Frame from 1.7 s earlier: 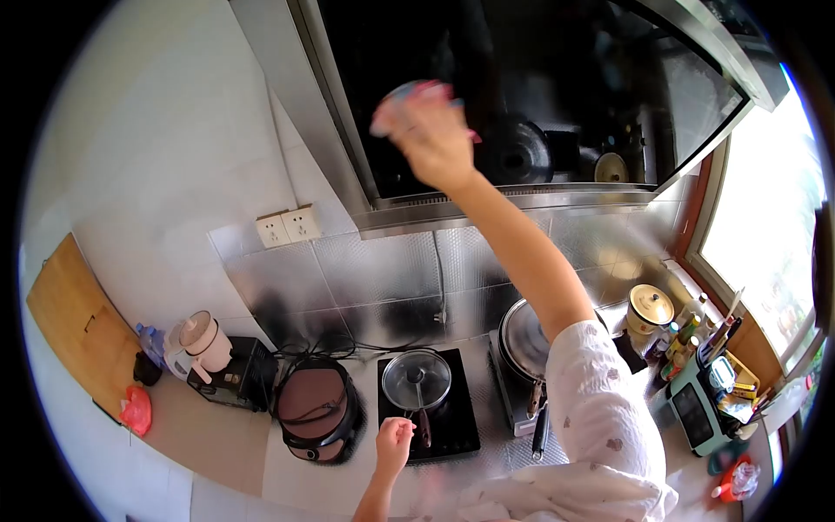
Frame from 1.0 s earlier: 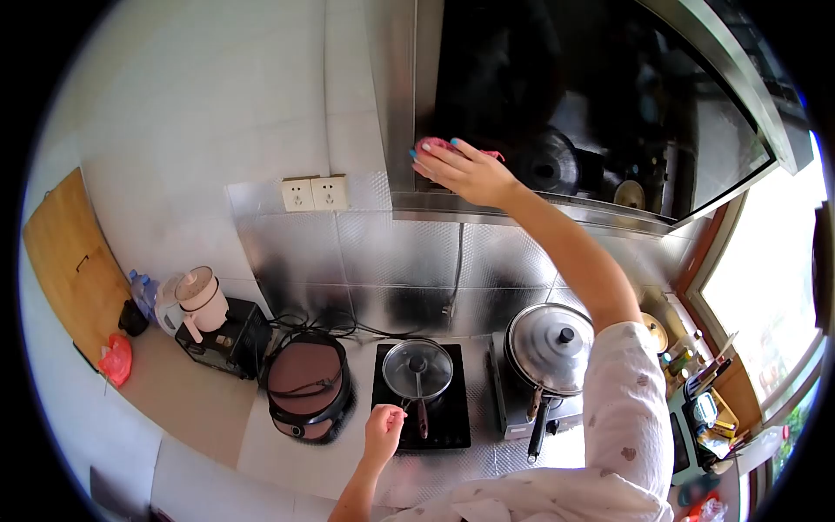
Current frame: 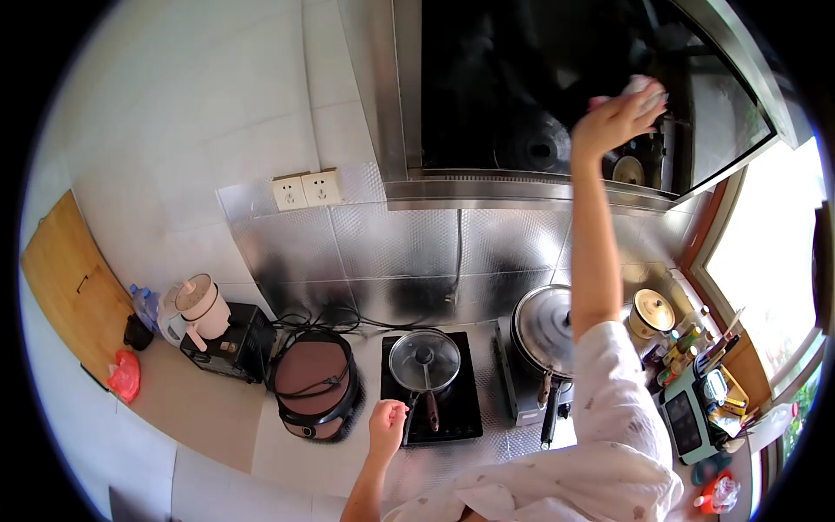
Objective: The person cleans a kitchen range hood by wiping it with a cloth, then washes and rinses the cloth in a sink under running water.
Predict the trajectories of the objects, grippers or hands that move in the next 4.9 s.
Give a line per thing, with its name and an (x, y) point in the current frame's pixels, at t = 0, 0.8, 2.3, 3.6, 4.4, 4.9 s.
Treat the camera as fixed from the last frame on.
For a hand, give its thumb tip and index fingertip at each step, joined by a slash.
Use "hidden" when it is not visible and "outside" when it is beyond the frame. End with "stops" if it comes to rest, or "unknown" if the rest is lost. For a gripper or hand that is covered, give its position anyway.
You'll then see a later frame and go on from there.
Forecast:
pink and white cloth: (635, 91) (634, 127) (663, 186) (739, 101) (670, 93) (758, 132)
left hand: (399, 408)/(399, 409) (406, 411)/(407, 412) (384, 425)/(388, 427) (699, 85)/(724, 82) (686, 16)/(723, 20) (677, 14)/(717, 17)
right hand: (617, 91)/(639, 76) (623, 128)/(643, 120) (659, 180)/(667, 179) (724, 102)/(743, 92) (671, 118)/(667, 102) (752, 133)/(767, 126)

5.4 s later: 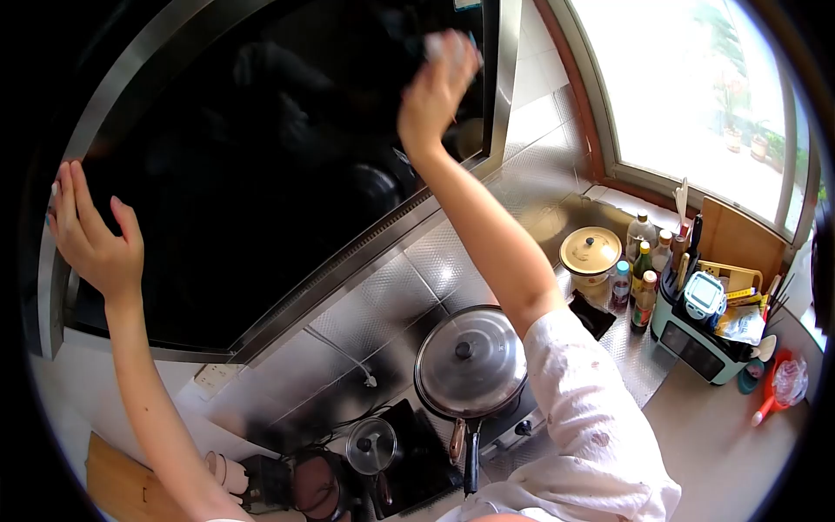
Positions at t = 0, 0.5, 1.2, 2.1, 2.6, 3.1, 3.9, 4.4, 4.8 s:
pink and white cloth: (449, 50) (464, 149) (470, 142) (367, 206) outside (496, 101) outside (512, 56) (510, 30)
left hand: (102, 190)/(80, 157) (101, 188)/(78, 161) (106, 189)/(82, 160) (111, 182)/(79, 161) (110, 184)/(74, 160) (108, 185)/(72, 164) (105, 188)/(73, 171) (103, 190)/(74, 175) (112, 190)/(105, 201)
right hand: (424, 65)/(440, 35) (455, 155)/(469, 136) (456, 147)/(474, 128) (357, 231)/(347, 215) outside (492, 113)/(506, 83) (512, 9)/outside (502, 67)/(498, 47) (499, 38)/(488, 32)

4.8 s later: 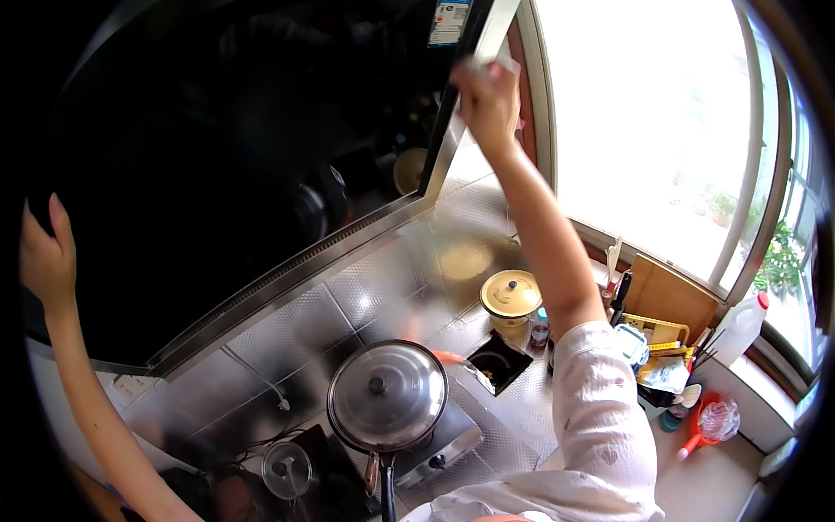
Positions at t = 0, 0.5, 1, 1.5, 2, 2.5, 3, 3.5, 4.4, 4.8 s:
pink and white cloth: (480, 76) (497, 15) (492, 63) (429, 197) (436, 188) (390, 222) (397, 216) (439, 196) (448, 141) (442, 164)
right hand: (465, 82)/(456, 74) (488, 23)/outside (469, 75)/(459, 60) (416, 204)/(417, 184) (433, 189)/(448, 173) (382, 222)/(406, 211) (392, 215)/(414, 206) (447, 188)/(450, 185) (471, 120)/(453, 123) (457, 142)/(440, 149)

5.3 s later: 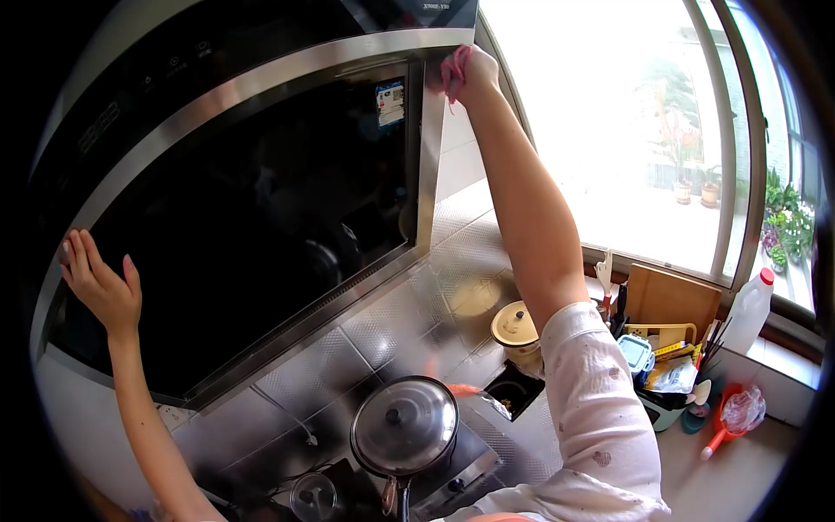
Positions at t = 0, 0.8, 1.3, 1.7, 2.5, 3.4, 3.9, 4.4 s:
pink and white cloth: (454, 70) (252, 83) (422, 30) (190, 118) (76, 255) (76, 260) (61, 301) (63, 303)
left hand: (116, 246)/(80, 227) (103, 272)/(80, 238) (112, 275)/(83, 240) unknown
right hand: (463, 51)/(459, 58) (233, 93)/(301, 67) (442, 29)/(450, 22) (206, 102)/(246, 56) (78, 282)/(52, 260) (91, 266)/(75, 279) (72, 304)/(59, 314) (73, 305)/(59, 306)

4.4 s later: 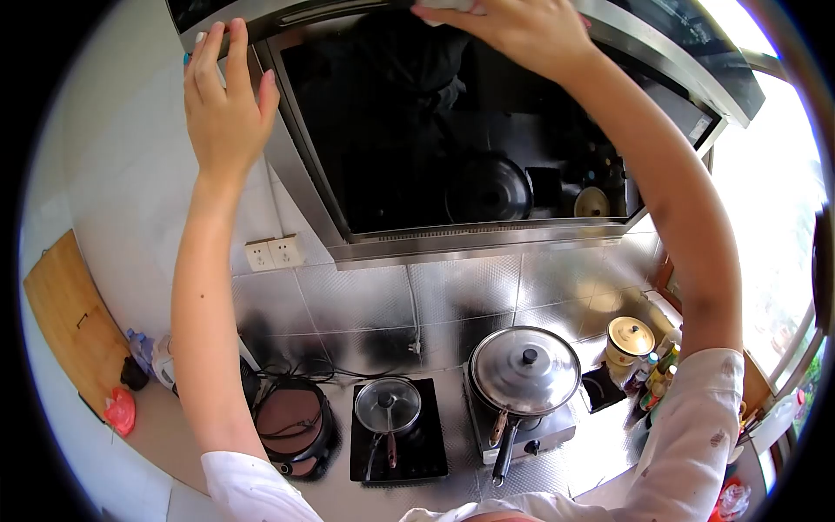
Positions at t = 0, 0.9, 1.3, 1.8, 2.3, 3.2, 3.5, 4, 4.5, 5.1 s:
pink and white cloth: (450, 7) (434, 18) (575, 34) (662, 91) (509, 440) (486, 437) (497, 430) (626, 54) (530, 26) (576, 26)
left hand: (261, 67)/(246, 20) (267, 67)/(249, 20) (268, 66)/(252, 18) (312, 154)/(317, 122) (497, 437)/(494, 415) (479, 435)/(472, 432) (488, 429)/(488, 414) (273, 187)/(270, 168) (295, 85)/(227, 80) (295, 85)/(225, 77)
right hand: (464, 24)/(442, 3) (463, 25)/(453, 12) (557, 43)/(551, 20) (658, 90)/(654, 62) (502, 428)/(487, 413) (478, 457)/(490, 428) (492, 430)/(501, 412) (609, 52)/(639, 56) (524, 31)/(531, 21) (567, 39)/(564, 29)

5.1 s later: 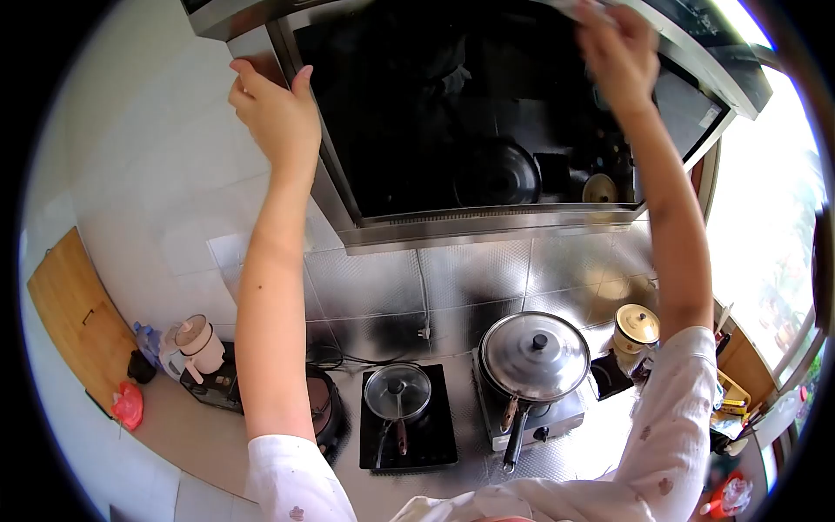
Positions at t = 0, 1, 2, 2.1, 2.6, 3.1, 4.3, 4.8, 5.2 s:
pink and white cloth: (590, 13) hidden outside outside outside outside (697, 52) (763, 109) (742, 100)
left hand: (307, 68)/(234, 60) (305, 75)/(238, 60) (245, 115)/(214, 97) (241, 124)/(219, 111) (283, 120)/(273, 105) (334, 111)/(328, 101) (574, 107)/(579, 102) (632, 161)/(637, 157) (653, 216)/(664, 212)
right hand: (580, 25)/(578, 15) (211, 65)/(216, 53) outside outside outside (154, 2)/outside (709, 36)/(712, 33) (768, 101)/(770, 94) (735, 96)/(734, 98)

